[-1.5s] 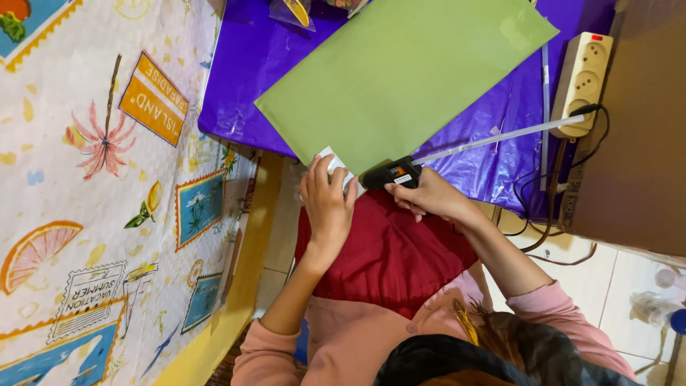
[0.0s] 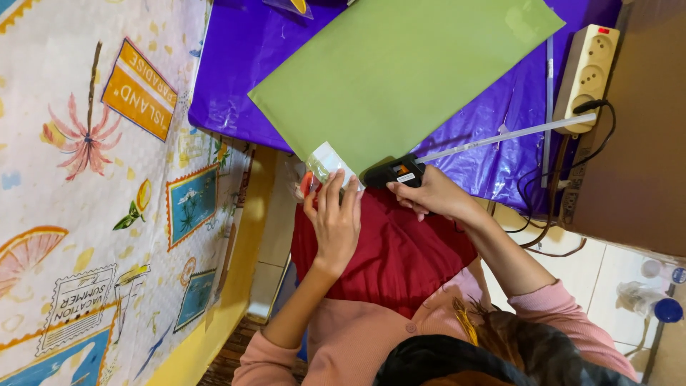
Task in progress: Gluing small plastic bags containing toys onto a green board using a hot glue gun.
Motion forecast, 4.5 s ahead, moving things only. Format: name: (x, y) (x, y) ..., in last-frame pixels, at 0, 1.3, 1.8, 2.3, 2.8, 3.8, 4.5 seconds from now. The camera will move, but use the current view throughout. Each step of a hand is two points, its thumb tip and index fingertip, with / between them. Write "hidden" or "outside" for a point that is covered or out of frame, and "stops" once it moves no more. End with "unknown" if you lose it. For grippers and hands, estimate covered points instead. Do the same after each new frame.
black hot glue gun: (394, 173) (398, 175) (396, 182) (391, 188) (375, 204) (409, 174) (403, 170)
right hand: (394, 188)/(401, 203) (395, 193)/(405, 208) (394, 197)/(401, 192) (385, 204)/(400, 192) (398, 223)/(401, 203) (403, 189)/(415, 178) (395, 183)/(406, 176)

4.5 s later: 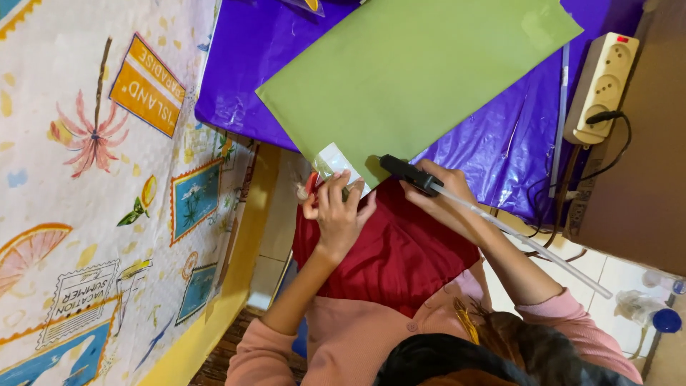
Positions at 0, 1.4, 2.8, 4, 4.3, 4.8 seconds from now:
left hand: (373, 189)/(361, 183) (374, 198)/(374, 193) (362, 185)/(332, 152) (360, 180)/(336, 152) (344, 170)/(333, 150) (357, 184)/(339, 157)
right hand: (403, 188)/(415, 181) (403, 185)/(416, 185) (392, 182)/(398, 180) (393, 181)/(397, 186) stops

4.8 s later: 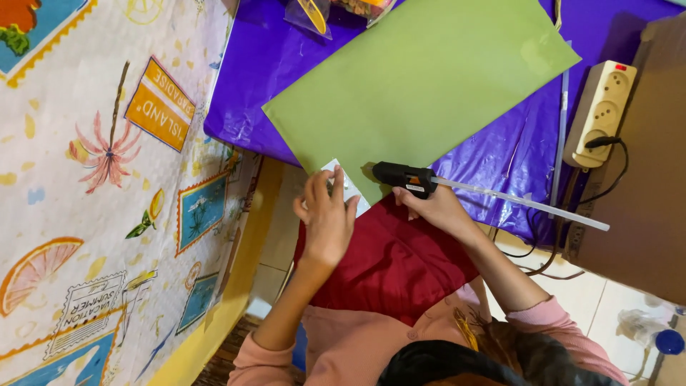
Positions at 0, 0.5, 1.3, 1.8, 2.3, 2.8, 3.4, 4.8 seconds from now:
black hot glue gun: (405, 178) (405, 178) (404, 177) (403, 179) (403, 179) (406, 178) (405, 178) (444, 103)
left hand: (359, 196)/(343, 169) (319, 187)/(311, 165) (330, 176)/(317, 192) (329, 178)/(293, 159) (357, 190)/(337, 163) (350, 195)/(335, 172) (361, 195)/(349, 178) (346, 193)/(339, 172)
right hand: (399, 195)/(399, 203) (398, 193)/(397, 200) (397, 191)/(398, 199) (394, 190)/(400, 211) (393, 190)/(401, 211) (395, 190)/(403, 210) (394, 189)/(403, 213) (455, 133)/(456, 96)

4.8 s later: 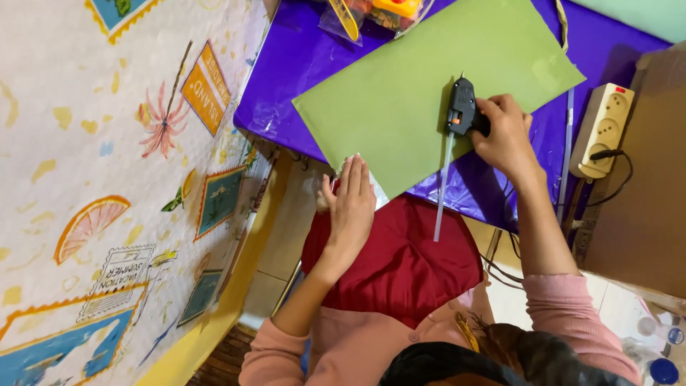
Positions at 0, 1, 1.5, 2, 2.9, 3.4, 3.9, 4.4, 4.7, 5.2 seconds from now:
bagged red-orange toy with white header: (356, 190) (372, 183) stops
left hand: (369, 185)/(366, 164) (366, 177)/(361, 150) (360, 183)/(361, 150) (352, 185)/(365, 145) (364, 170)/(364, 149) (367, 171)/(363, 151) (359, 171)/(360, 146) (358, 173)/(366, 146) (360, 174)/(362, 148) (372, 165)/(359, 151)
right hand: (473, 138)/(476, 104) (379, 193)/(367, 165) (380, 182)/(369, 160) (379, 170)/(372, 155) (386, 178)/(381, 161) (392, 192)/(385, 174) (386, 181)/(374, 163) (390, 185)/(382, 168) (389, 187)/(383, 171) (383, 180)/(378, 165)

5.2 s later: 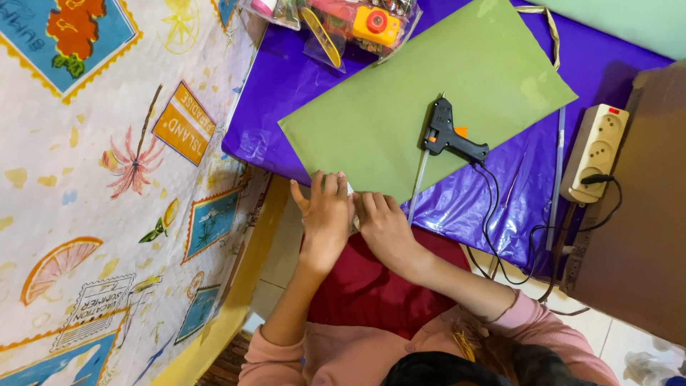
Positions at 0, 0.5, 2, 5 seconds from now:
left hand: (353, 191)/(340, 177) (353, 198)/(342, 175) (357, 194)/(352, 199) unknown
right hand: (362, 207)/(358, 192) (368, 216)/(365, 201) (502, 257)/(492, 233) (639, 256)/(634, 221)

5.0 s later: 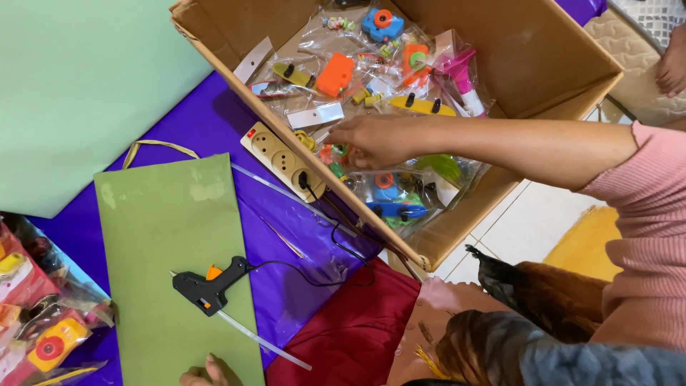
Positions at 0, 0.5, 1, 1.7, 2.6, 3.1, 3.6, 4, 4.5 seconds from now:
bagged orange toy camera with green lens: (333, 157) (341, 161) (340, 140) (340, 126) (344, 133) (405, 143) (460, 152) stops
bagged green toy car: hidden hidden hidden hidden hidden (362, 163) (356, 143) (349, 129) (340, 118)
right hand: (360, 158)/(331, 142) (366, 171)/(337, 143) (349, 155)/(333, 133) (337, 107)/(351, 117) (349, 114)/(329, 118) (393, 154)/(370, 126) (358, 123)/(361, 125) (331, 97)/(314, 99) (322, 136)/(314, 133)

